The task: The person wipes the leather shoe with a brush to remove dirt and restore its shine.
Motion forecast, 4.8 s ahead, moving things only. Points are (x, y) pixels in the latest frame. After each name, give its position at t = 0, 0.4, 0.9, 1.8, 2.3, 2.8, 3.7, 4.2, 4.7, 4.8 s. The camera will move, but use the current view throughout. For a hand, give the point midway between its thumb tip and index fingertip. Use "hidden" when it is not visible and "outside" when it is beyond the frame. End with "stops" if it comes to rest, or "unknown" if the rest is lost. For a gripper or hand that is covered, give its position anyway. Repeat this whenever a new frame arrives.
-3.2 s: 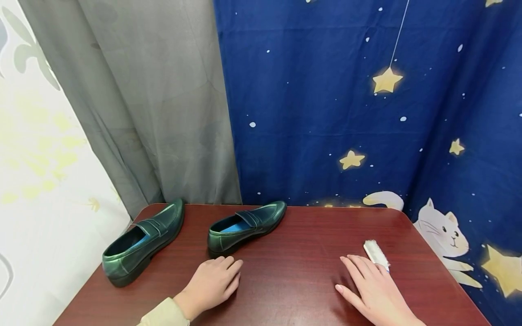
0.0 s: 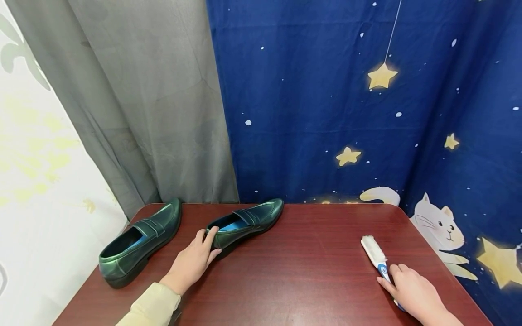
dark green leather loafer: (244, 226) (245, 226) (248, 227) (259, 236) (269, 240) (277, 243) (287, 249) (287, 247) (287, 240) (287, 238)
white and blue shoe brush: (382, 267) (382, 267) (385, 265) (383, 263) (379, 263) (372, 261) (365, 258) (360, 256) (356, 251) (354, 250)
left hand: (214, 240) (213, 240) (212, 239) (219, 246) (227, 250) (235, 251) (243, 251) (245, 245) (246, 235) (245, 233)
right hand: (379, 281) (382, 280) (385, 278) (389, 273) (386, 273) (374, 269) (365, 264) (361, 263) (357, 259) (356, 257)

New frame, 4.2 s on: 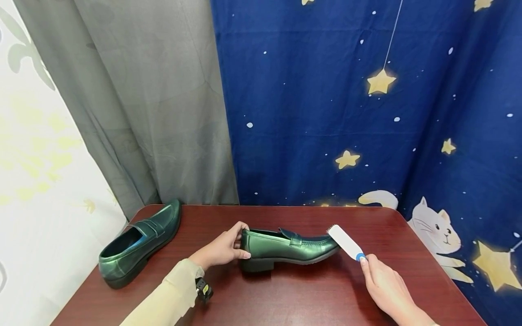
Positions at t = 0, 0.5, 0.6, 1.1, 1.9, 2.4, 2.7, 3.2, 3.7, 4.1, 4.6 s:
dark green leather loafer: (287, 249) (286, 242) (286, 239) (286, 234) (287, 235) (287, 235) (285, 237) (293, 233) stops
white and blue shoe brush: (360, 256) (356, 252) (355, 250) (349, 243) (341, 242) (324, 240) (309, 241) (287, 242) (276, 241) (275, 241) (281, 243)
left hand: (245, 246) (246, 237) (245, 234) (248, 233) (251, 234) (251, 234) (251, 235) (255, 232) stops
right hand: (360, 265) (355, 261) (354, 259) (349, 251) (341, 250) (322, 249) (307, 250) (286, 251) (275, 250) (274, 250) (279, 251)

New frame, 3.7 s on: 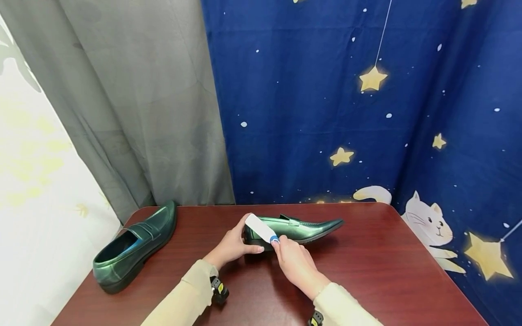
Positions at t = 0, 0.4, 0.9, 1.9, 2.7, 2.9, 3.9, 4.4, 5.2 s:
white and blue shoe brush: (273, 239) (272, 240) (278, 241) (294, 239) (308, 240) (310, 240) (325, 239) (336, 238) (352, 234)
right hand: (273, 248) (271, 249) (277, 250) (294, 248) (307, 249) (310, 249) (325, 250) (336, 248) (352, 244)

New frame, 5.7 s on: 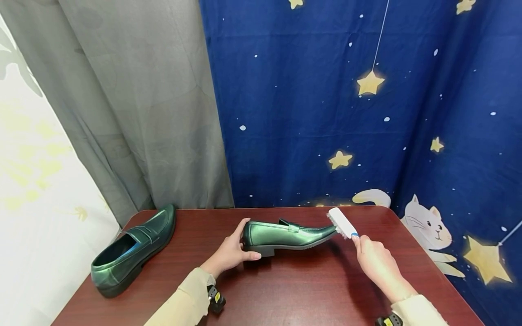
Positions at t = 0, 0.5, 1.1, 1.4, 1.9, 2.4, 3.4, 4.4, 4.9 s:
white and blue shoe brush: (354, 235) (357, 234) (358, 233) (356, 235) (352, 236) (347, 239) (335, 243) (313, 246) (304, 246)
right hand: (355, 246) (358, 244) (359, 243) (355, 244) (352, 246) (347, 249) (334, 254) (313, 256) (304, 256)

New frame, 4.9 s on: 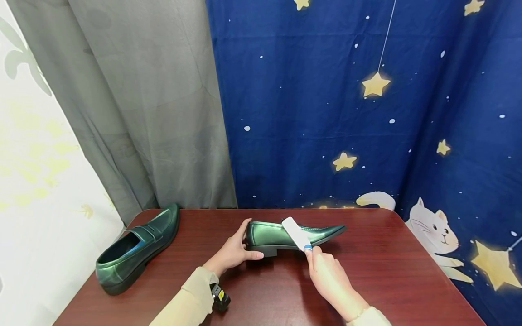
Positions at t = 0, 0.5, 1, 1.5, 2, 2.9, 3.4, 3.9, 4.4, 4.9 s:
dark green leather loafer: (285, 237) (299, 234) (293, 235) (291, 236) (292, 237) (292, 237) (291, 237) (291, 237) (291, 237) (296, 236)
white and blue shoe brush: (308, 247) (300, 248) (289, 249) (279, 247) (270, 247) (264, 248) (268, 248) (273, 249) (283, 250) (295, 250)
right hand: (307, 257) (300, 258) (286, 259) (277, 257) (267, 256) (261, 257) (264, 257) (271, 258) (280, 259) (292, 259)

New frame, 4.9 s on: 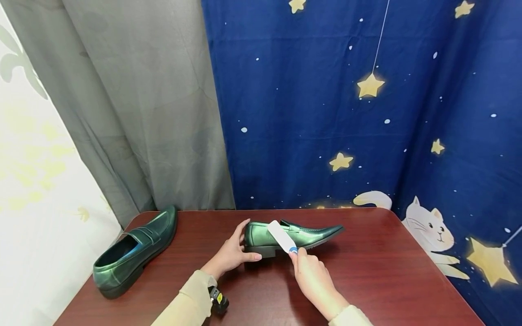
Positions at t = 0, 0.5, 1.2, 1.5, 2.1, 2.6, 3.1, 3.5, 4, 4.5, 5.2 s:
dark green leather loafer: (294, 236) (299, 235) (283, 238) (284, 238) (286, 237) stops
white and blue shoe brush: (293, 250) (301, 250) (305, 250) (307, 250) (311, 250) (315, 250) (320, 251) (325, 250) (335, 250) (344, 248) (356, 244)
right hand: (291, 259) (299, 259) (303, 260) (306, 260) (310, 260) (314, 260) (318, 260) (323, 260) (334, 260) (342, 257) (354, 253)

